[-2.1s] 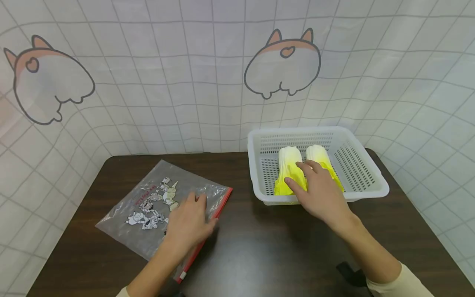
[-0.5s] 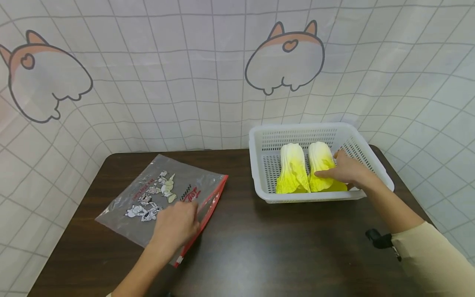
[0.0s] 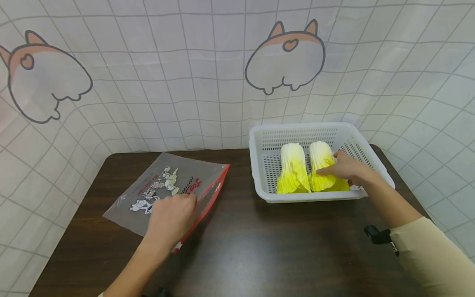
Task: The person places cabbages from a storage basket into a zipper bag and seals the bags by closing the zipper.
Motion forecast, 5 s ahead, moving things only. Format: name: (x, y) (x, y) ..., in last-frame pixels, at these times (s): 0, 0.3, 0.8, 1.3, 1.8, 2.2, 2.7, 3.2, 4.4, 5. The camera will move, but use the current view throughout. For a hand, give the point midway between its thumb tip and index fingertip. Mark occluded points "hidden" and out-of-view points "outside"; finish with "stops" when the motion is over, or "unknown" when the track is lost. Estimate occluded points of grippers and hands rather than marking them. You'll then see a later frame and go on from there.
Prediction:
clear zipper bag with red zip: (166, 196) (169, 191) (174, 184) (179, 181) (184, 176) (187, 176) (184, 177) (184, 177) (168, 185) (174, 183)
yellow-white napa cabbage: (325, 167) (327, 167) (333, 154) (307, 156) (276, 176) (251, 181) (249, 186) (244, 192) (217, 189) (214, 187)
left hand: (192, 205) (191, 199) (193, 188) (191, 181) (194, 176) (198, 174) (195, 171) (199, 172) (204, 174) (204, 176)
right hand: (321, 165) (326, 162) (331, 149) (307, 149) (276, 168) (254, 175) (250, 180) (244, 182) (228, 177) (227, 176)

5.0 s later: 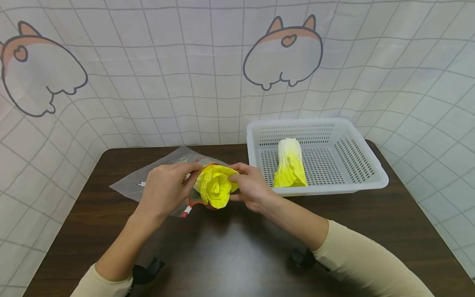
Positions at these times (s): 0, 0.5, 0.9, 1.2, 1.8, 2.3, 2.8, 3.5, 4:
clear zipper bag with red zip: (172, 178) (180, 177) (180, 179) (181, 179) (184, 180) (182, 180) (182, 178) stops
yellow-white napa cabbage: (212, 182) (211, 173) (209, 172) (210, 176) (211, 180) (212, 181) (210, 187) stops
left hand: (202, 171) (206, 172) (204, 173) (200, 172) (199, 169) (196, 166) (196, 164) stops
right hand: (225, 171) (228, 166) (224, 165) (218, 171) (219, 177) (223, 177) (237, 172) (274, 150) (287, 156)

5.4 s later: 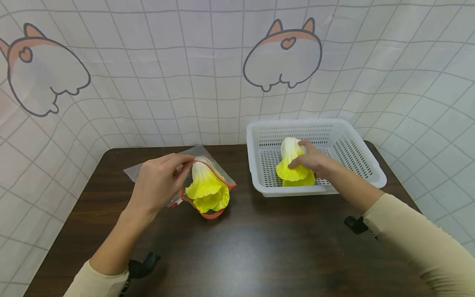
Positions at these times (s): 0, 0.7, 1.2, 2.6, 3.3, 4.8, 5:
clear zipper bag with red zip: (182, 177) (181, 177) (182, 177) (181, 175) (180, 174) (182, 166) (182, 164)
yellow-white napa cabbage: (206, 187) (206, 187) (207, 187) (199, 196) hidden hidden hidden
yellow-white napa cabbage: (294, 163) (296, 154) (295, 153) (239, 203) (224, 200) (202, 191) (202, 192)
left hand: (194, 163) (193, 164) (194, 164) (195, 163) (196, 164) (202, 167) (203, 167)
right hand: (291, 154) (293, 143) (289, 141) (235, 191) (221, 191) (204, 187) (203, 188)

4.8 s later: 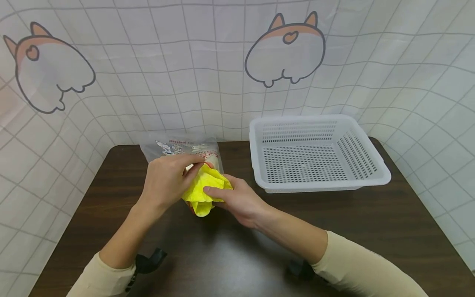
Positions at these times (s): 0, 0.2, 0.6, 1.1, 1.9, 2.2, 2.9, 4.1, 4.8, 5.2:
clear zipper bag with red zip: (184, 162) (184, 160) (184, 159) (184, 163) (189, 165) (191, 165) (193, 171) (201, 174) (193, 172) (190, 167)
yellow-white napa cabbage: hidden hidden hidden hidden hidden hidden (222, 185) (222, 185) (210, 176) (204, 172)
yellow-white napa cabbage: (203, 186) (203, 187) (205, 184) (205, 182) (191, 169) (183, 162) (179, 169) (196, 175) (183, 168) (178, 165)
left hand: (204, 163) (204, 163) (204, 161) (203, 162) (215, 164) (222, 167) (218, 163) (198, 152) (184, 150) (164, 174)
right hand: (206, 183) (205, 184) (211, 179) (216, 173) (202, 173) (199, 172) (195, 168) (235, 174) (231, 161) (225, 152)

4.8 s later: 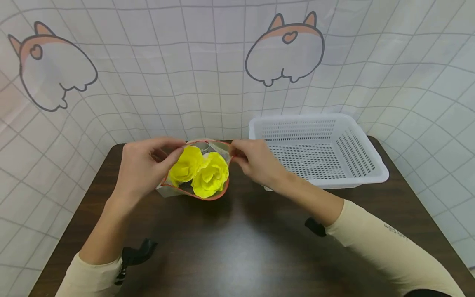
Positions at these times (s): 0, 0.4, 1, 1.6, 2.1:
clear zipper bag with red zip: (194, 170) (191, 165) (185, 159) (184, 160) hidden
yellow-white napa cabbage: (211, 174) (205, 170) (204, 154) (208, 159) hidden
yellow-white napa cabbage: (185, 166) (180, 163) (173, 165) (173, 173) hidden
left hand: (186, 148) (166, 172) (132, 161) (117, 147) unknown
right hand: (231, 159) (226, 150) (228, 130) (232, 118) unknown

